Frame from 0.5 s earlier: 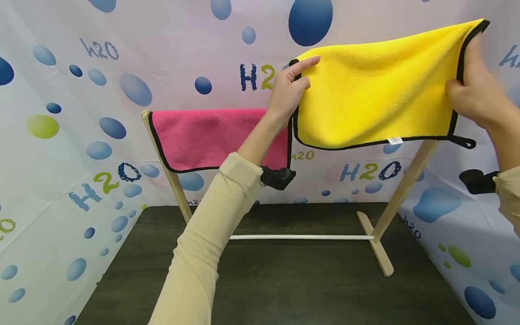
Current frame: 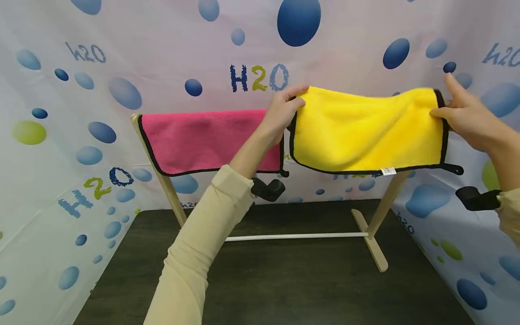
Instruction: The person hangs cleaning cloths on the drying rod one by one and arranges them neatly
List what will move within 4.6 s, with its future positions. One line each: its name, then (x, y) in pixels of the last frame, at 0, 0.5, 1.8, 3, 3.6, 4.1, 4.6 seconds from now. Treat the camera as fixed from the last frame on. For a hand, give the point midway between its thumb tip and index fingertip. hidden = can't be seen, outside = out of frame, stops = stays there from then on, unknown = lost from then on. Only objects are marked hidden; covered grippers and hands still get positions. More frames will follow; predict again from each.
yellow cleaning cloth with black trim: (368, 133) (371, 143) (368, 141) stops
left hand: (306, 92) (303, 105) (294, 116) (292, 139) (295, 136) (293, 144) (293, 140)
right hand: (440, 87) (442, 98) (437, 111) (439, 126) (442, 119) (427, 141) (437, 120)

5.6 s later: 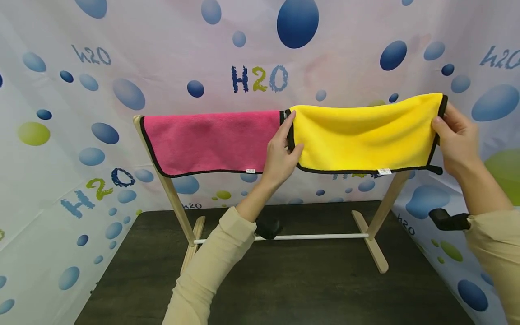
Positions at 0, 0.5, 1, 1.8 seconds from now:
right hand: (433, 110) (434, 121) (426, 112) unknown

